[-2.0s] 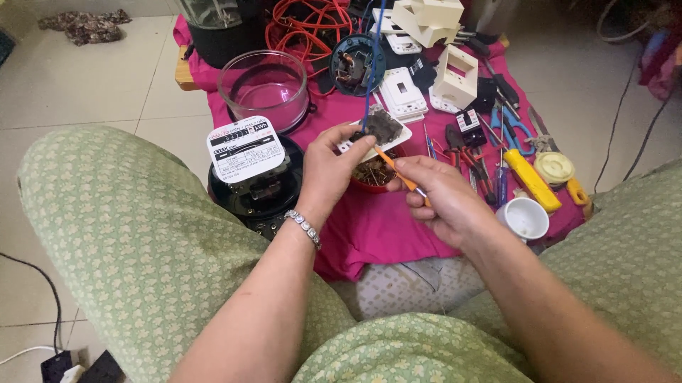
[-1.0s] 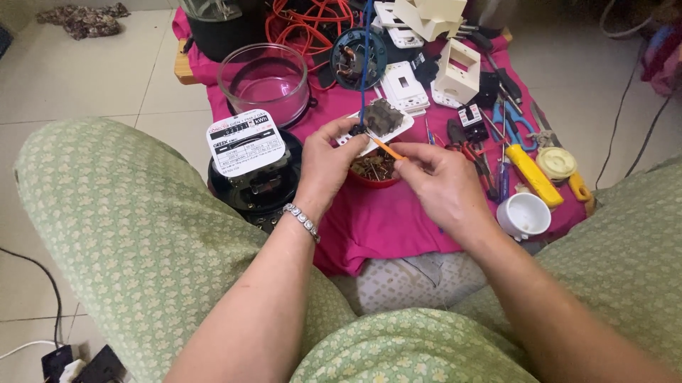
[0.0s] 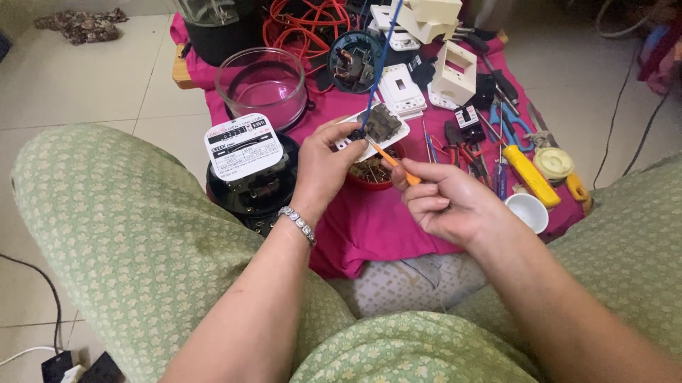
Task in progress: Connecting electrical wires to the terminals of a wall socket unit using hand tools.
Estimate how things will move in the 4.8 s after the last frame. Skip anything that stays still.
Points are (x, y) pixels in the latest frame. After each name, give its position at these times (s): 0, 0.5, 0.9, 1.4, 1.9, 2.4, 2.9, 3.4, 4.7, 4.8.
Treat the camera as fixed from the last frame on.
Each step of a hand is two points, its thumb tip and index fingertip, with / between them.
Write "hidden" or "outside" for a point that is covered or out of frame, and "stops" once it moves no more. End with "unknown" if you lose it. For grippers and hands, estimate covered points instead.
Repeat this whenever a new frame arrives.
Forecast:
white wall socket unit: (377, 129) (377, 131) (379, 130) (380, 130) (376, 128) (355, 115) (368, 125) (373, 133) (367, 125) (366, 126)
orange screwdriver: (401, 168) (393, 161) (399, 167) (394, 160) (399, 169) (433, 146) (422, 170) (418, 188) stops
blue wire: (382, 62) (380, 60) (388, 57) (391, 59) (388, 58) (332, 56) (350, 69) (365, 63) (343, 65) (344, 65)
blue wire: hidden hidden hidden hidden hidden hidden hidden hidden (469, 134) (483, 109)
left hand: (366, 147)/(361, 125) (364, 148)/(360, 127) (364, 149)/(362, 126) (367, 147)/(363, 126) (364, 147)/(360, 127) (349, 133)/(339, 114) (364, 136)/(352, 122) (369, 142)/(355, 129) (359, 144)/(349, 124) (358, 146)/(350, 125)
right hand: (408, 163)/(395, 163) (399, 174)/(393, 159) (399, 164)/(391, 155) (401, 169)/(389, 158) (404, 160)/(395, 164) (434, 135)/(429, 142) (422, 184)/(427, 164) (442, 169)/(441, 166) (455, 128)/(451, 112) (458, 126)/(455, 104)

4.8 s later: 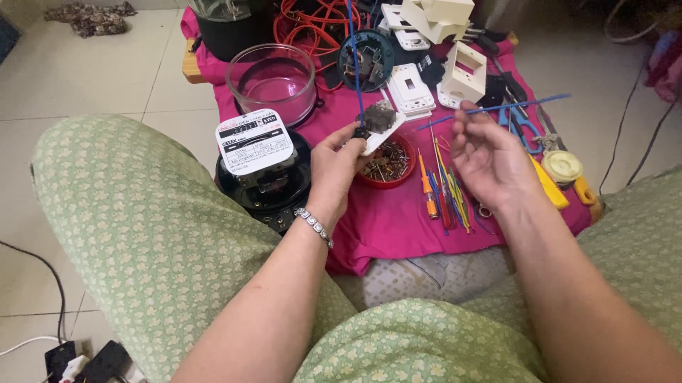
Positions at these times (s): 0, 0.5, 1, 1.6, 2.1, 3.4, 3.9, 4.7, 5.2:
white wall socket unit: (376, 123) (383, 128) (382, 132) (387, 142) (386, 157) (390, 154) stops
blue wire: (355, 62) (384, 64) (408, 65) (401, 66) (416, 76) (392, 79) stops
blue wire: (494, 109) (461, 124) (462, 124) (465, 122) (466, 124) (463, 127) (467, 124) (466, 120) (468, 117)
left hand: (368, 144)/(360, 123) (376, 149)/(367, 128) (380, 152)/(376, 128) (385, 156)/(378, 130) (383, 169)/(372, 153) (381, 162)/(381, 159) (390, 168)/(389, 163) (384, 161)/(385, 160) (391, 171)/(391, 160)
right hand: (469, 125)/(466, 103) (449, 119)/(436, 113) (433, 123)/(425, 115) (448, 117)/(437, 114) (448, 121)/(438, 120) (437, 127)/(428, 126) (423, 135)/(420, 132) (415, 139)/(414, 131) (432, 134)/(431, 126)

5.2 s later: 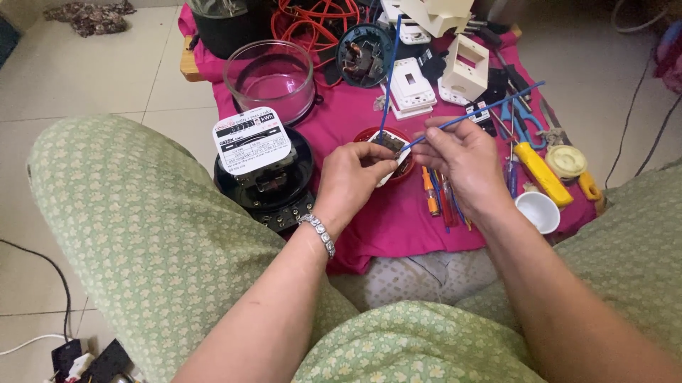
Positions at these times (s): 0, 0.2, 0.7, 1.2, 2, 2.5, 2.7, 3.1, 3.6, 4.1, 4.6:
blue wire: (391, 74) (390, 76) (391, 75) (391, 77) (389, 84) (386, 91) (405, 77) (419, 74) (419, 82) (433, 74) (439, 76)
blue wire: (469, 115) (466, 117) (468, 116) (469, 111) (468, 110) (456, 110) (461, 99) (458, 96) (472, 102) (462, 107) (456, 98)
left hand: (391, 170)/(391, 159) (392, 168)/(392, 159) (393, 167)/(394, 164) (393, 165)/(393, 165) (367, 172)/(351, 152) (365, 167)/(360, 159) (363, 162)/(357, 157) (373, 166)/(362, 149) (377, 170)/(367, 149) (378, 169)/(367, 149) (377, 165)/(374, 151)
right hand: (433, 132)/(431, 124) (429, 134)/(427, 126) (424, 137)/(423, 128) (425, 134)/(424, 127) (427, 134)/(427, 135) (419, 140)/(418, 136) (418, 139)/(414, 132) (411, 144)/(406, 136) (413, 142)/(412, 138) (409, 146)/(407, 143) (412, 149)/(408, 143)

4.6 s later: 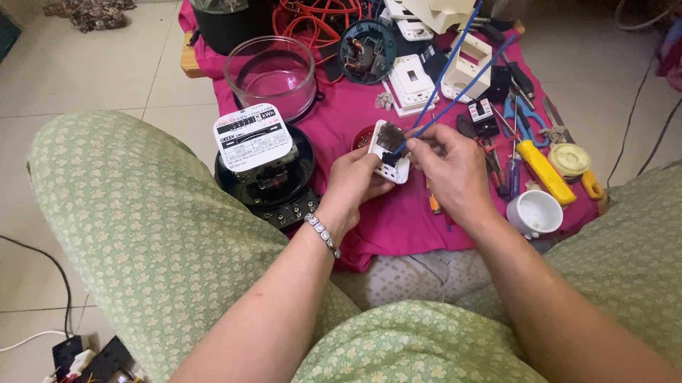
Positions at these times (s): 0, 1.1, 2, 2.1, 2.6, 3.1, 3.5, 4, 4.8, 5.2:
white wall socket unit: (389, 151) (403, 172) (405, 180) (404, 179) (401, 176) (399, 172) (393, 152) (398, 155) (403, 155) (403, 156)
blue wire: (443, 72) (442, 76) (446, 89) (443, 87) (439, 73) (423, 82) (373, 72) (395, 71) (373, 72) (374, 71)
blue wire: (460, 95) (457, 93) (457, 94) (452, 92) (445, 89) (428, 85) (372, 83) (389, 81) (358, 84) (362, 79)
left hand: (379, 161)/(376, 148) (383, 150)/(389, 161) (388, 159)/(394, 175) (384, 160)/(391, 175) (379, 156)/(385, 168) (376, 154)/(381, 163) (363, 146)/(369, 155) (361, 120)/(372, 116) (376, 139)/(376, 135) (382, 141)/(379, 135)
right hand: (415, 146)/(411, 139) (410, 137)/(416, 131) (407, 143)/(416, 156) (403, 142)/(411, 155) (398, 132)/(411, 127) (393, 135)/(394, 111) (427, 132)/(446, 122) (423, 135)/(424, 140) stops

